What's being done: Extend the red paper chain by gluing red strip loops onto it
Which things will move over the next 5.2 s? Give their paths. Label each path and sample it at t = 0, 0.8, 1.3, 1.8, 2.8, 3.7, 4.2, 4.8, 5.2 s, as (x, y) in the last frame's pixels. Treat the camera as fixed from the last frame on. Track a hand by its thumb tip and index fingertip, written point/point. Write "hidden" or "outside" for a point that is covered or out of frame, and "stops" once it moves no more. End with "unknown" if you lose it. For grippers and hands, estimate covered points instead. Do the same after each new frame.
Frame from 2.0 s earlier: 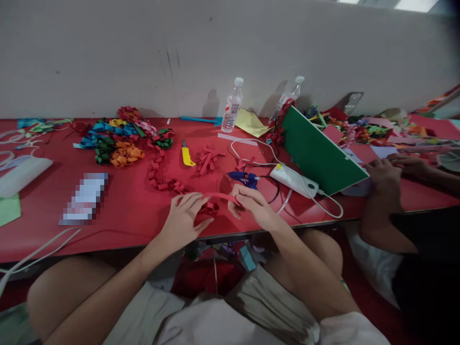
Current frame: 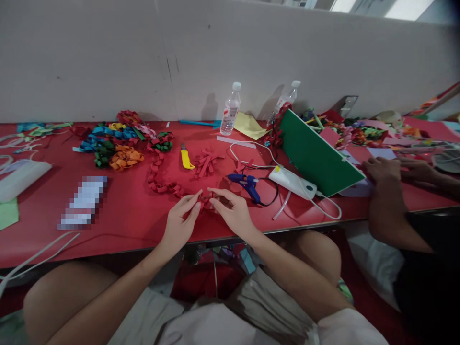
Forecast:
red paper strip: (206, 196) (207, 199) (207, 203) (205, 203) (205, 202) (204, 204) (203, 205) (188, 196) (187, 195)
left hand: (200, 205)/(203, 193) (202, 209)/(206, 194) (203, 211)/(205, 193) (201, 208)/(205, 197) (203, 210)/(201, 200) (203, 209)/(199, 202) (203, 210)/(200, 203) (189, 199)/(185, 193) (189, 200)/(184, 192)
right hand: (211, 201)/(207, 192) (213, 202)/(212, 198) (212, 207)/(210, 205) (212, 209)/(208, 206) (212, 208)/(213, 204) (215, 207)/(211, 205) (213, 211)/(207, 210) (245, 183)/(259, 171) (243, 189)/(243, 191)

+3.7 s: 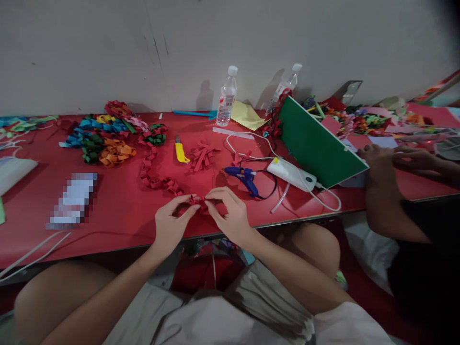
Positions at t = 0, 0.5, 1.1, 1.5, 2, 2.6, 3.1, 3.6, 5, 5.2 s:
red paper strip: (198, 199) (197, 201) (182, 191) (180, 191) (191, 202) (190, 202) (190, 202) (191, 202) (188, 196) (188, 192)
blue hot glue gun: (243, 175) (243, 175) (243, 175) (243, 172) (234, 204) (232, 206) (231, 207) (232, 206) (255, 172) (246, 175)
left hand: (197, 204)/(193, 197) (197, 205)/(195, 199) (182, 195)/(178, 188) (182, 195)/(177, 187) (190, 205)/(188, 195) (190, 208)/(190, 198) (190, 207)/(190, 196) (191, 208)/(191, 198) (187, 200)/(184, 191) (187, 197)/(183, 189)
right hand: (210, 202)/(205, 200) (207, 207)/(201, 206) (241, 176)/(256, 163) (239, 183)/(240, 184) (231, 215)/(236, 216) (229, 217)/(238, 217) (228, 218)/(238, 218) (229, 217)/(236, 218) (250, 183)/(249, 182) (241, 180)/(246, 179)

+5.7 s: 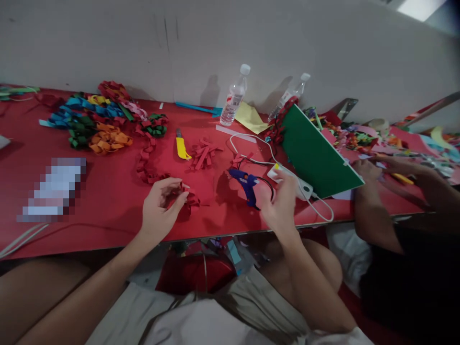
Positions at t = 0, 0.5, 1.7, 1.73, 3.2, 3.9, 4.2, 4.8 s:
red paper strip: (185, 188) (194, 195) (202, 202) (202, 202) (203, 202) (208, 209) stops
left hand: (187, 194)/(179, 181) (190, 200)/(189, 190) (197, 204)/(199, 200) (197, 204)/(198, 201) (199, 209)/(203, 198) (198, 214)/(208, 206) (198, 213)/(205, 205) (198, 216)/(207, 209)
right hand: (261, 188)/(271, 175) (200, 203)/(200, 193) (205, 198)/(203, 197) (205, 198)/(202, 197) (200, 209)/(205, 208) (201, 218)/(209, 218) stops

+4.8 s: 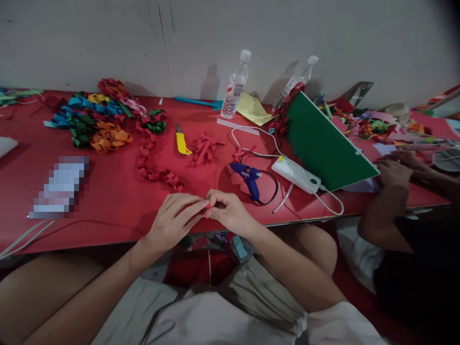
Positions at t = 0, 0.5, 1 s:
red paper chain: (155, 175) (140, 170) (140, 160)
red paper strip: (209, 206) (214, 197) (187, 187)
left hand: (199, 212)/(207, 205) (176, 194)/(184, 189) (172, 193)/(175, 167)
right hand: (201, 216)/(210, 214) (208, 206)/(213, 206) (184, 186)/(183, 192)

